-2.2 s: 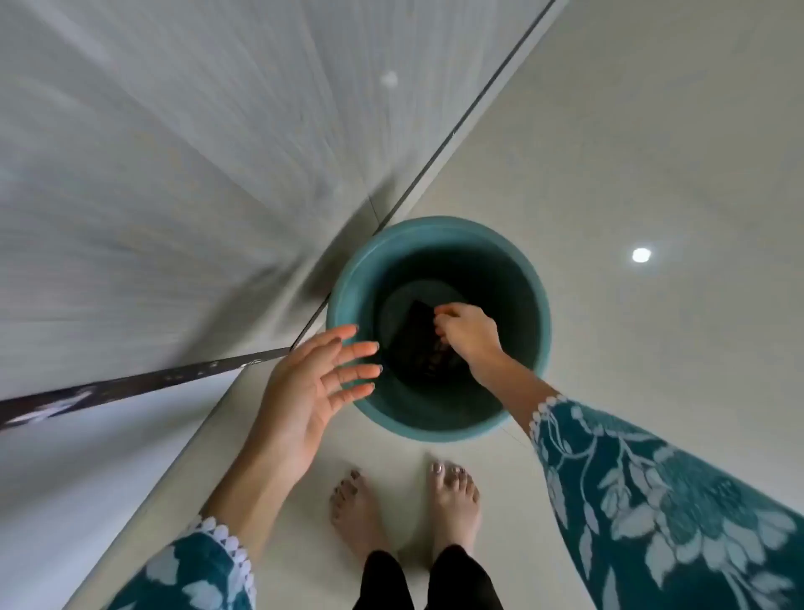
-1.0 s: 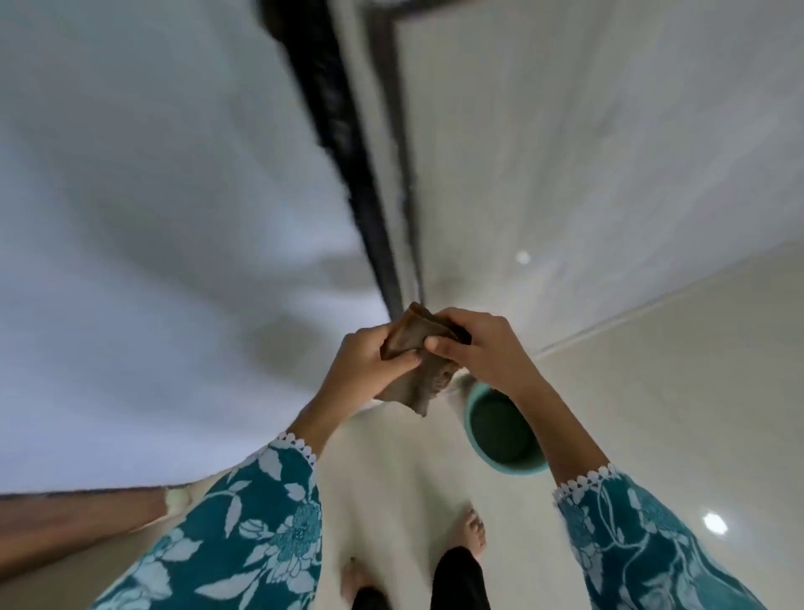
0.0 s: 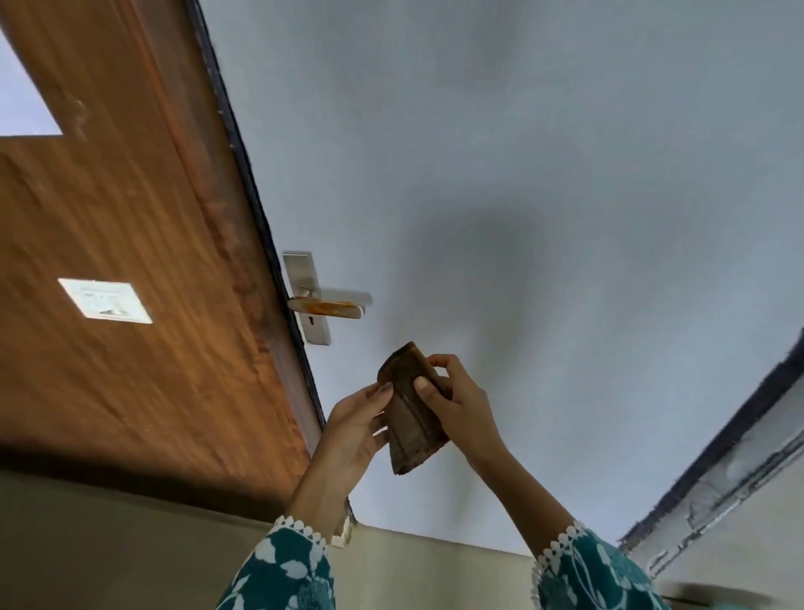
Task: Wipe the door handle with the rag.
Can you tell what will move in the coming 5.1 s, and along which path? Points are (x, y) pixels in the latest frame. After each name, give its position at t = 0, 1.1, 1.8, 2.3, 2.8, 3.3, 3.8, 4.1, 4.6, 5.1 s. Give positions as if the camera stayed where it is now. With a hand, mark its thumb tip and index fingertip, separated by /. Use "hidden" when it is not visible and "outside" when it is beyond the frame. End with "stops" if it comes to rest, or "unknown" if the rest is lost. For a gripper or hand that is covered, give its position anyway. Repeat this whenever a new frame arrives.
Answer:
brown rag: (411, 409) (346, 322) (351, 295) (337, 297) (391, 310) (363, 353) (334, 355) (314, 351) (312, 351) (297, 345)
left hand: (392, 387)/(400, 381) (259, 314)/(271, 306) (237, 257)/(212, 223) (241, 260)/(216, 226) stops
right hand: (417, 375)/(421, 361) (337, 327)/(338, 303) (320, 301)/(310, 308) (300, 298)/(298, 301) (362, 326)/(341, 307) (369, 344)/(373, 315) (342, 339)/(344, 325) (329, 332)/(327, 321) (334, 330)/(325, 320) (304, 321)/(311, 321)

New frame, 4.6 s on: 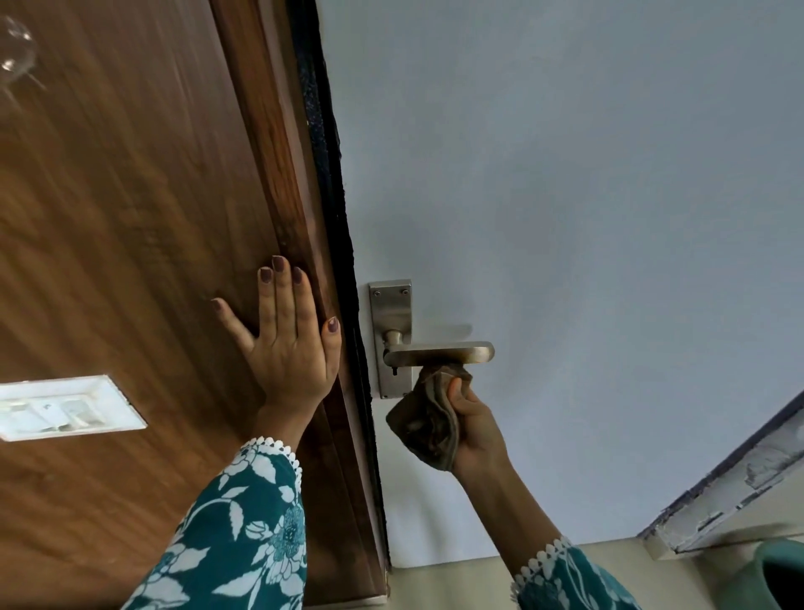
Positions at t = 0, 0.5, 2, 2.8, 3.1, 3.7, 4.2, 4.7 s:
brown rag: (427, 418) (402, 413) (474, 371) (482, 368) (411, 366) (384, 373) (444, 372) (378, 377)
right hand: (448, 381)/(436, 370) (413, 378)/(403, 372) (472, 374)/(485, 348) (478, 368)/(492, 347) (414, 374)/(421, 350) (390, 379)/(396, 355) (444, 372)/(455, 350) (376, 382)/(378, 361)

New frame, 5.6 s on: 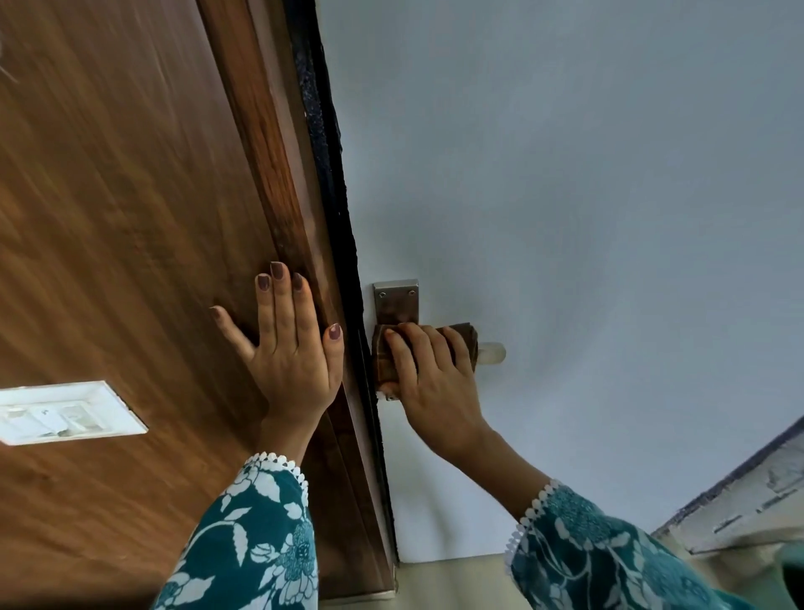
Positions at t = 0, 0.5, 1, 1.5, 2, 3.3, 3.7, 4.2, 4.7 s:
brown rag: (421, 350) (461, 352) (429, 352) (490, 383) (406, 387) (436, 353) (423, 353) (471, 354) (555, 406)
right hand: (390, 371)/(400, 332) (463, 365)/(454, 331) (427, 366)/(417, 332) (493, 359)/(485, 349) (429, 371)/(420, 353) (442, 361)/(440, 318) (429, 368)/(420, 334) (475, 362)/(478, 335) (563, 377)/(550, 375)

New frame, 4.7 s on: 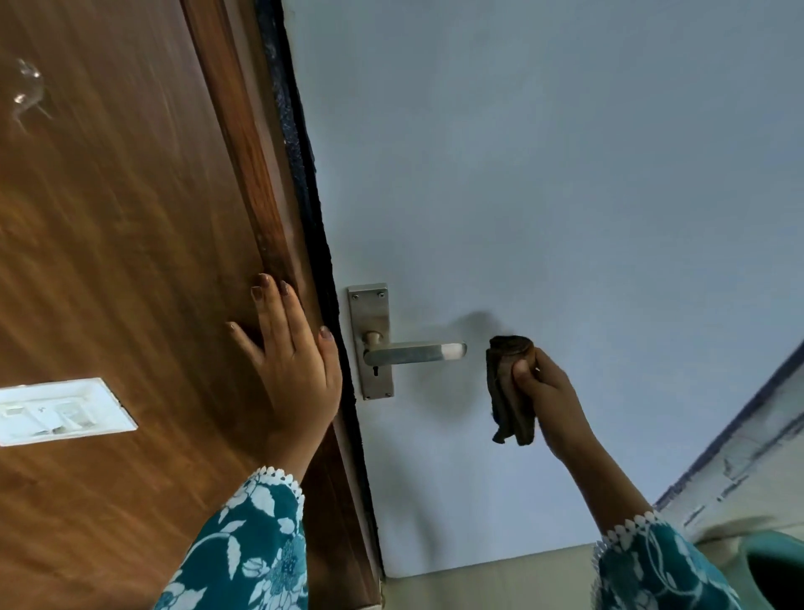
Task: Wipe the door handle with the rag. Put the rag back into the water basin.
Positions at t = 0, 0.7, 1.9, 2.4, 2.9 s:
brown rag: (509, 390) (516, 466) outside outside (756, 605)
left hand: (316, 320)/(277, 281) (487, 433)/(493, 450) outside outside (764, 555)/(771, 555)
right hand: (514, 363)/(504, 363) (558, 416)/(514, 434) outside outside outside

